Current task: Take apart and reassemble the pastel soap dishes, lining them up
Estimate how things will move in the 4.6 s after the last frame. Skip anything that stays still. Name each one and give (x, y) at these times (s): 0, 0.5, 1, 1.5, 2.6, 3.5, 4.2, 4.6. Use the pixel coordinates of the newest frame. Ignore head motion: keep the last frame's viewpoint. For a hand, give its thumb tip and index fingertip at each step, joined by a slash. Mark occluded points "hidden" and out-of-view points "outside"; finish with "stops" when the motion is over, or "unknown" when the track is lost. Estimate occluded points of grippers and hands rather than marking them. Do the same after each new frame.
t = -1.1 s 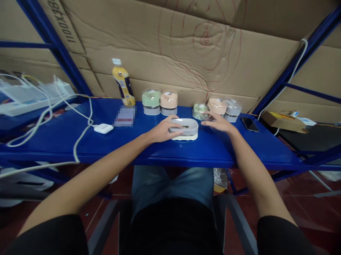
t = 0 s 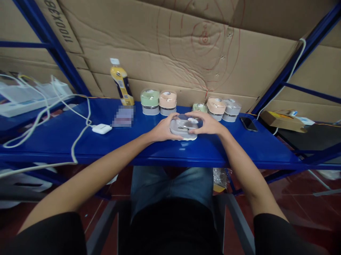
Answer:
gray soap dish: (184, 128) (184, 129) (185, 125) (197, 102) (200, 104) stops
peach soap dish: (168, 99) (168, 99) (168, 99) (168, 99) (182, 105) (182, 129) (172, 118) (174, 112)
left hand: (183, 139)/(181, 115) (183, 142)/(181, 115) (181, 134)/(179, 112) (175, 121)/(176, 108) (180, 114)/(188, 101) (181, 140)/(179, 113) (172, 124)/(170, 123) (171, 119)/(171, 119)
right hand: (188, 133)/(182, 116) (182, 137)/(176, 120) (185, 137)/(187, 115) (192, 104)/(204, 96) (201, 103)/(202, 97) (182, 127)/(184, 117) (200, 132)/(201, 121) (196, 126)/(199, 113)

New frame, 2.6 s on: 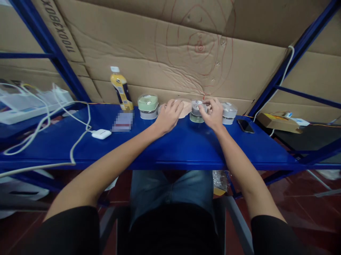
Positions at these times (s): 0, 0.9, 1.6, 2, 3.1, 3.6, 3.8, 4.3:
peach soap dish: (180, 109) (180, 132) (171, 121) (173, 116) (182, 130) (178, 130) (176, 125) (183, 114)
left hand: (178, 118)/(185, 105) (180, 143)/(177, 117) (170, 127)/(169, 127) (170, 123)/(169, 123) (182, 143)/(175, 113) (178, 141)/(178, 122) (173, 136)/(173, 122) (180, 119)/(180, 111)
right hand: (199, 106)/(200, 101) (180, 131)/(182, 121) (198, 135)/(200, 124) (194, 129)/(197, 116) (177, 137)/(177, 122) (179, 139)/(178, 121) (186, 128)/(187, 115) (190, 123)/(191, 119)

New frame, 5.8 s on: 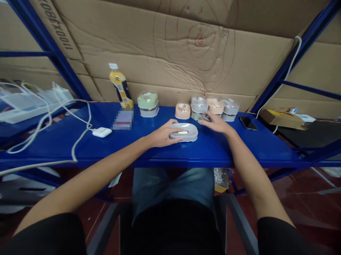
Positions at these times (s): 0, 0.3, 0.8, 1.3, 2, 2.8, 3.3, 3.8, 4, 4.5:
gray soap dish: (183, 131) (178, 124) (166, 120) (182, 129) (179, 128) (165, 121) (169, 109) stops
green soap dish: (148, 100) (148, 100) (148, 100) (148, 100) (148, 100) (148, 100) (148, 100) (151, 96) (171, 106) (185, 131)
left hand: (182, 140)/(185, 131) (175, 129)/(176, 126) (167, 126)/(164, 125) (181, 140)/(181, 133) (182, 140)/(179, 118) (171, 130)/(156, 119) (168, 112)/(165, 106) (160, 98)/(142, 88) (175, 118)/(162, 93) (182, 142)/(183, 115)
right hand: (197, 122)/(200, 116) (201, 132)/(202, 120) (201, 129)/(201, 116) (195, 122)/(196, 106) (181, 139)/(173, 121) (190, 114)/(187, 116) (187, 119)/(186, 123) (186, 119)/(186, 122) (184, 121)/(188, 104) (182, 132)/(182, 115)

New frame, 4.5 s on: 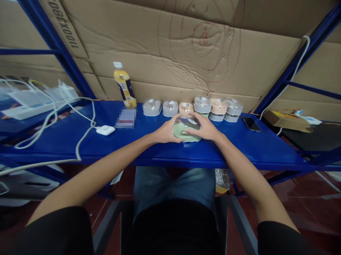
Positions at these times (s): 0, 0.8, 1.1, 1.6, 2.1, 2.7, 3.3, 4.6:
green soap dish: (187, 130) (169, 121) (172, 119) (185, 129) (184, 129) (183, 98) (186, 102) (186, 102)
gray soap dish: (152, 108) (152, 108) (152, 108) (152, 108) (152, 108) (152, 108) (155, 107) (191, 132)
left hand: (184, 141)/(185, 115) (167, 127)/(165, 126) (172, 128)/(168, 122) (185, 139)/(183, 114) (184, 141)/(183, 117) (190, 104)/(176, 94) (163, 105)/(148, 94) (186, 144)/(186, 113)
right hand: (184, 132)/(185, 114) (201, 133)/(204, 120) (206, 132)/(207, 119) (188, 136)/(181, 118) (184, 138)/(178, 120) (208, 102)/(203, 105) (210, 103)/(203, 109) (188, 129)/(189, 114)

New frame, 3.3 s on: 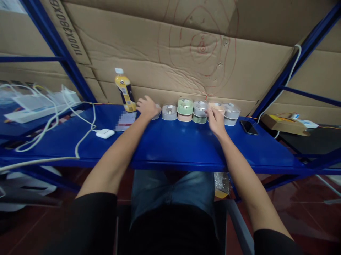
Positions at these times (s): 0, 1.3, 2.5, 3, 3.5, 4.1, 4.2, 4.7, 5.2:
gray soap dish: (153, 112) (187, 136) (177, 124) (189, 137) (188, 135) (185, 136) (185, 136) (166, 96) (170, 106)
gray soap dish: (232, 111) (232, 111) (232, 111) (232, 111) (232, 111) (232, 111) (232, 111) (232, 111) (224, 110)
gray soap dish: (230, 122) (230, 122) (230, 122) (230, 122) (230, 122) (230, 122) (230, 122) (230, 122) (222, 121)
left hand: (162, 109)/(148, 99) (185, 147)/(185, 117) (176, 131)/(176, 124) (188, 148)/(189, 125) (186, 148)/(185, 117) (188, 149)/(188, 126) (187, 148)/(188, 127) (174, 97)/(159, 96) (170, 100)/(165, 99)
right hand: (207, 108)/(201, 113) (186, 133)/(188, 118) (199, 123)/(205, 117) (196, 130)/(196, 117) (186, 144)/(182, 126) (184, 149)/(178, 130) (184, 150)/(177, 130) (241, 101)/(242, 102) unknown

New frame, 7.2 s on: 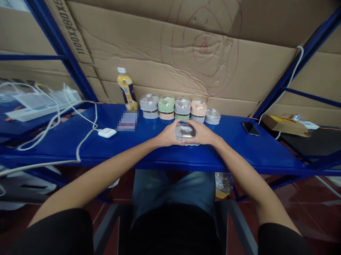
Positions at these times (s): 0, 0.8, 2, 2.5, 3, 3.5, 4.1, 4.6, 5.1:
gray soap dish: (185, 132) (173, 122) (187, 134) (187, 135) (231, 121) (224, 116) stops
gray soap dish: (212, 116) (212, 116) (212, 116) (212, 116) (212, 116) (212, 116) (218, 131) (184, 136) (185, 132)
left hand: (187, 146)/(185, 120) (172, 127)/(171, 126) (186, 146)/(183, 120) (186, 147)/(183, 121) (185, 143)/(184, 126) (185, 143)/(184, 127) (185, 143)/(184, 127) (186, 149)/(185, 123) (183, 142)/(186, 134)
right hand: (183, 143)/(180, 123) (202, 135)/(202, 124) (186, 142)/(181, 124) (187, 146)/(182, 125) (227, 125)/(236, 116) (226, 111)/(232, 112) (209, 123)/(218, 119) (183, 148)/(179, 124) (196, 124)/(199, 116)

